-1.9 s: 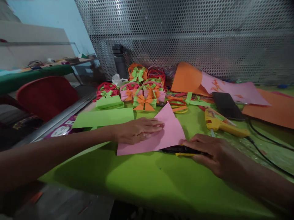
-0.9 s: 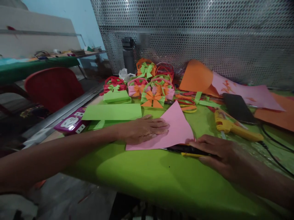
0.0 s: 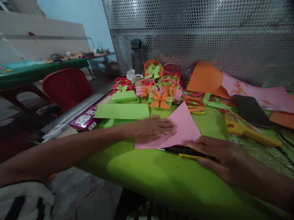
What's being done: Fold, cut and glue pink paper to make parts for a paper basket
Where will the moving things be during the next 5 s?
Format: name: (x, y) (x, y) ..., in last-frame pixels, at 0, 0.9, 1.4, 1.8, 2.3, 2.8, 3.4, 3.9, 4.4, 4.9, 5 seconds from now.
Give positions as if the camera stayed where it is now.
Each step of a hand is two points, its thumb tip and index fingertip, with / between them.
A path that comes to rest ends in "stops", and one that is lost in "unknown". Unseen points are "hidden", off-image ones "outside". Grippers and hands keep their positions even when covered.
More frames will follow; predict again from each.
large pink paper sheet: (174, 130) (174, 130) (175, 129) (175, 130) (171, 133) (168, 134) (174, 130) (174, 130) (179, 126) stops
pink paper strip: hidden hidden hidden hidden hidden hidden (192, 91) (199, 90) (196, 90) stops
black and yellow utility knife: (183, 152) (170, 153) (164, 152) (158, 160) (217, 110) (204, 111) (203, 115) (210, 115) (217, 110) (228, 116) (228, 116)
left hand: (166, 138)/(178, 133) (163, 137)/(177, 133) (164, 138)/(177, 133) (165, 136)/(177, 130) (164, 136)/(167, 118) (161, 124)/(158, 125) (196, 79)/(194, 76) (200, 88)/(201, 83) (176, 146)/(175, 142) (178, 146)/(177, 144) (179, 149)/(178, 142)
right hand: (199, 155)/(184, 145) (186, 158)/(174, 150) (179, 158)/(167, 153) (176, 166)/(166, 162) (219, 119)/(216, 107) (214, 127)/(202, 111) (207, 134)/(198, 124) (215, 133)/(203, 125) (222, 124)/(212, 124) (204, 138)/(208, 142) (205, 142)/(206, 143)

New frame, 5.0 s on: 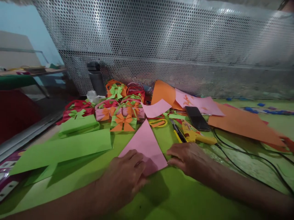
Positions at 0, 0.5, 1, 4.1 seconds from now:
left hand: (146, 179)/(144, 170) (144, 176)/(143, 170) (145, 177)/(144, 171) (129, 132)/(127, 138)
right hand: (168, 162)/(170, 162) (169, 162)/(167, 166) (172, 162)/(169, 168) (175, 158)/(166, 155)

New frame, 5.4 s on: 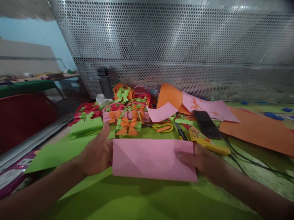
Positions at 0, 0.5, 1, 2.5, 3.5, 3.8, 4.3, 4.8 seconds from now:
large pink paper sheet: (153, 159) (153, 170) (150, 182) (156, 180) (156, 180) (156, 179) stops
left hand: (118, 129)/(133, 151) (132, 159)/(130, 161) (124, 167)/(120, 171) (165, 208)/(168, 175) (164, 206)/(167, 175) (162, 200)/(166, 174) (163, 202)/(163, 172) (162, 197)/(164, 171)
right hand: (175, 156)/(179, 163) (175, 157)/(174, 157) (171, 164)/(167, 152) (167, 157)/(168, 158) (164, 159)/(168, 166) (165, 159)/(169, 167) (165, 157)/(170, 166) (166, 157)/(172, 167)

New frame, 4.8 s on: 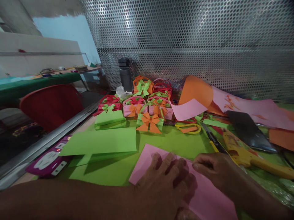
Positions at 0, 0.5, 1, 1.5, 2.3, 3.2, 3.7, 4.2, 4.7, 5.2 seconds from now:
left hand: (193, 211)/(193, 179) (198, 219)/(190, 177) outside/(192, 176) (198, 218)/(193, 176) (201, 219)/(195, 176) outside/(194, 176) outside/(194, 175) outside/(194, 174) outside/(196, 174) outside/(186, 166)
right hand: (194, 163)/(202, 176) (194, 162)/(200, 173) (194, 161)/(202, 173) (196, 162)/(203, 173) (198, 159)/(199, 166) (198, 160)/(200, 169) (199, 159)/(202, 169) (196, 160)/(202, 170) (197, 185)/(190, 184) (197, 200)/(189, 180)

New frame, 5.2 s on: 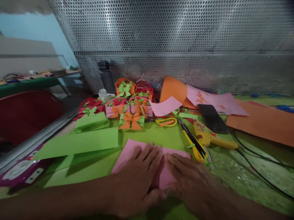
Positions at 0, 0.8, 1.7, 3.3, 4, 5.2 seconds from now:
large pink paper sheet: (160, 166) (153, 166) (156, 164) (153, 166) (157, 164) (154, 167)
left hand: (168, 194)/(162, 154) (140, 182)/(135, 149) outside/(161, 176) (115, 167)/(105, 180) (151, 194)/(140, 196) (118, 173)/(98, 188)
right hand: (168, 179)/(164, 165) (165, 186)/(166, 167) (164, 215)/(160, 171) outside/(155, 180) outside/(156, 181) outside/(157, 180)

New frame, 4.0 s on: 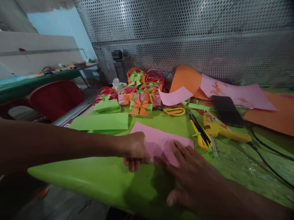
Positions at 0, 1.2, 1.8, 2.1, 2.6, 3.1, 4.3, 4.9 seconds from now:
large pink paper sheet: (160, 144) (156, 146) (150, 146) (148, 148) (150, 146) (149, 141) stops
left hand: (152, 166)/(143, 165) (126, 145)/(110, 153) (150, 159)/(157, 137) (148, 161)/(157, 141) (148, 158)/(160, 144) (150, 155)/(157, 137) (152, 160)/(160, 141) (150, 172)/(160, 145)
right hand: (163, 206)/(157, 158) (161, 188)/(158, 158) (163, 194)/(147, 158) (164, 189)/(151, 151) (171, 148)/(170, 135) (159, 182)/(156, 160) (171, 129)/(170, 120) (172, 130)/(170, 122)

